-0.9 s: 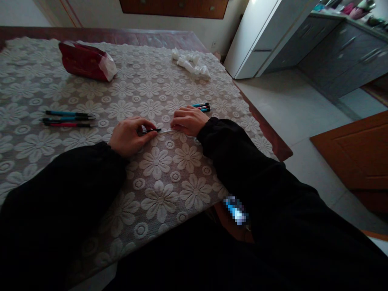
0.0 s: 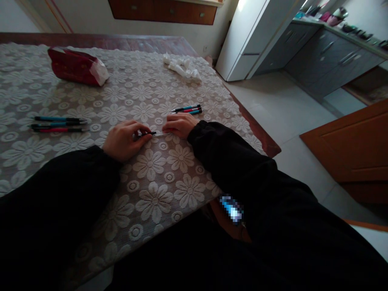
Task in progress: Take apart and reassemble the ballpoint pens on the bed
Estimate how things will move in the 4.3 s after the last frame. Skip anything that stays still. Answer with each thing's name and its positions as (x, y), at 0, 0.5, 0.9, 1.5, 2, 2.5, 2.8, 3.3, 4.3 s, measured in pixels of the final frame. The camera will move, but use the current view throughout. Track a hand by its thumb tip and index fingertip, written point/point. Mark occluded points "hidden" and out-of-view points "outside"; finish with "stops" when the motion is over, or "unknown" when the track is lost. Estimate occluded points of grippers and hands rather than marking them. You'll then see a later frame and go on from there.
thin white pen refill: (159, 135) (157, 136) (166, 135) (163, 136) (163, 138) (166, 138) (163, 138) (161, 129) (158, 125)
left hand: (151, 136)/(150, 134) (144, 129)/(146, 126) (153, 139)/(154, 136) (151, 136)/(150, 136) (151, 136)/(151, 136) (152, 137)/(155, 136) (152, 138)/(153, 139) (148, 133)/(149, 134) (145, 131)/(146, 132)
right hand: (164, 130)/(163, 131) (165, 130)/(165, 128) (173, 124)/(172, 127) (173, 125)/(175, 128) (172, 124)/(172, 128) (172, 124)/(173, 128) (173, 126)/(173, 129) (173, 122)/(172, 125) (170, 125)/(168, 127)

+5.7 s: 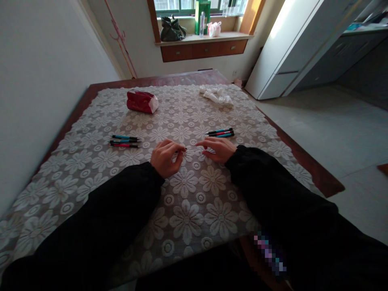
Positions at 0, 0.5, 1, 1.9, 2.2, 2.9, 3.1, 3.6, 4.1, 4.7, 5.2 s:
left hand: (181, 153)/(184, 152) (182, 150)/(186, 148) (181, 149)/(186, 147) (183, 151)/(186, 149) (184, 151)/(187, 149) (183, 152)/(187, 150) (184, 152)/(187, 150) (184, 151)/(186, 150) (184, 152)/(187, 150) (188, 158)/(192, 153) (189, 157)/(189, 155)
right hand: (203, 151)/(198, 148) (204, 146)/(203, 145) (203, 145)/(203, 145) (203, 144)/(200, 144) (203, 144)/(200, 145) (202, 145)/(202, 147) (202, 145)/(202, 148) (202, 147)/(203, 150) (200, 149)/(202, 150) (197, 156)/(192, 153) (193, 157)/(193, 158)

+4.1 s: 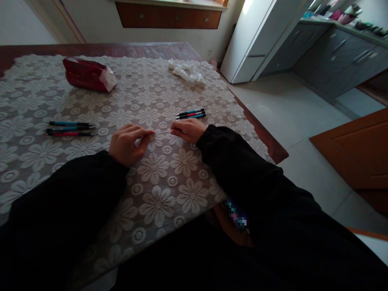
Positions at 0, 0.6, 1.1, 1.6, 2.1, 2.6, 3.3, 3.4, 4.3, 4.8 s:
red ballpoint pen: hidden hidden hidden (179, 133) (177, 135) (177, 135) (173, 135) (174, 134) (178, 133) (169, 137)
left hand: (151, 136)/(155, 135) (157, 142)/(162, 137) (158, 142)/(159, 140) (151, 141)/(152, 138) (153, 139)/(153, 139) (153, 139)/(153, 138) (155, 137)/(157, 133) (150, 132)/(153, 128) (152, 137)/(154, 135) (158, 142)/(160, 138)
right hand: (170, 132)/(173, 134) (167, 139)/(162, 138) (162, 141)/(162, 142) (173, 133)/(173, 136) (171, 136)/(170, 137) (170, 136)/(170, 137) (167, 138)/(166, 139) (168, 136)/(168, 137) (171, 133)/(171, 134) (168, 139)/(161, 135)

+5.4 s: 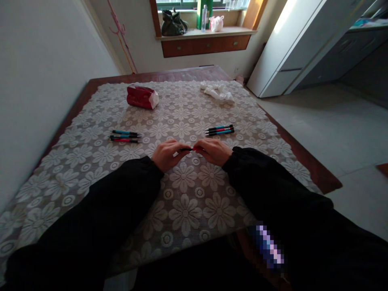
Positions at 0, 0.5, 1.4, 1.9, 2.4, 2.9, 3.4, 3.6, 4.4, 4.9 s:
red ballpoint pen: (195, 149) (196, 151) (196, 150) (199, 146) (196, 145) (198, 141) (196, 143) (196, 141) (216, 136) (224, 137)
black pen grip section: (186, 150) (188, 152) (190, 148) (190, 146) (187, 145) (188, 144) (186, 144) (186, 142) (207, 140) (215, 138)
left hand: (189, 152)/(191, 149) (190, 154)/(192, 151) (188, 152)/(192, 148) (187, 149)/(185, 147) (184, 145)/(181, 147) (185, 147)/(182, 154) (184, 146)/(179, 150) (183, 144)/(181, 145) (137, 145)/(134, 139) (138, 142)/(131, 140)
right hand: (196, 151)/(194, 151) (194, 151)/(194, 152) (195, 148)/(198, 151) (198, 145)/(200, 147) (198, 145)/(201, 146) (204, 140)/(204, 138) (203, 139)/(208, 145) (205, 139)/(207, 143) (227, 135)/(227, 134) (233, 136)/(237, 131)

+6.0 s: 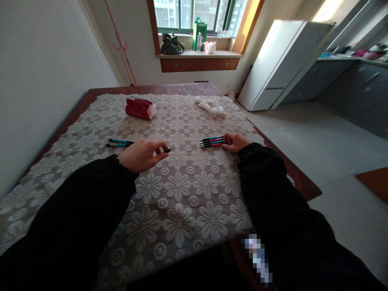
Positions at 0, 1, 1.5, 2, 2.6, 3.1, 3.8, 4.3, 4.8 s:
red ballpoint pen: (213, 145) (220, 149) stops
red ballpoint pen: (158, 150) (191, 160) (190, 159) (186, 158) (187, 156) (186, 156) (187, 156) (188, 157) (191, 158)
black pen grip section: (166, 150) (183, 161) (181, 160) hidden hidden (178, 158) (182, 158) (184, 158) (183, 161)
left hand: (168, 155)/(167, 153) (183, 163)/(183, 159) (184, 161)/(183, 158) (181, 159)/(179, 159) (182, 158)/(180, 158) (182, 159)/(180, 154) (181, 157)/(179, 158) (181, 158)/(181, 157) (183, 162)/(182, 158)
right hand: (222, 146)/(225, 143) (195, 157)/(198, 162) (194, 158)/(197, 160) (187, 156)/(191, 157) (189, 156)/(189, 155) (190, 157)/(188, 156) (190, 155)/(190, 154) (190, 158)/(185, 155) (188, 158)/(188, 158)

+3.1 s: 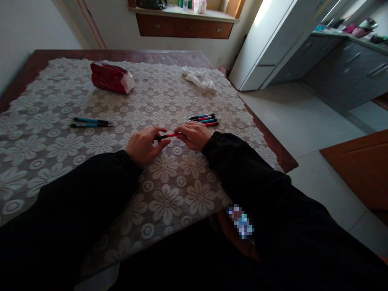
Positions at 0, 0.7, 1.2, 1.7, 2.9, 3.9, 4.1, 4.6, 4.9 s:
red ballpoint pen: (172, 135) (172, 135) (174, 136) (177, 138) hidden (184, 136) hidden hidden hidden
thin white pen refill: hidden hidden hidden hidden (170, 132) (174, 139) (179, 138) (171, 139) (174, 139)
left hand: (168, 140)/(165, 134) (166, 137)/(165, 138) (166, 138)/(167, 138) (169, 142)/(168, 138) (158, 130)/(159, 131) (167, 141)/(166, 138) (167, 141)/(166, 138) (163, 137)/(162, 133) (161, 136)/(164, 134)
right hand: (176, 137)/(175, 136) (176, 134)/(177, 134) (177, 138)/(171, 135) (175, 138)/(174, 138) (183, 133)/(174, 133) (180, 136)/(182, 135) (188, 129)/(187, 128) (181, 136)/(180, 137) (182, 134)/(181, 136)

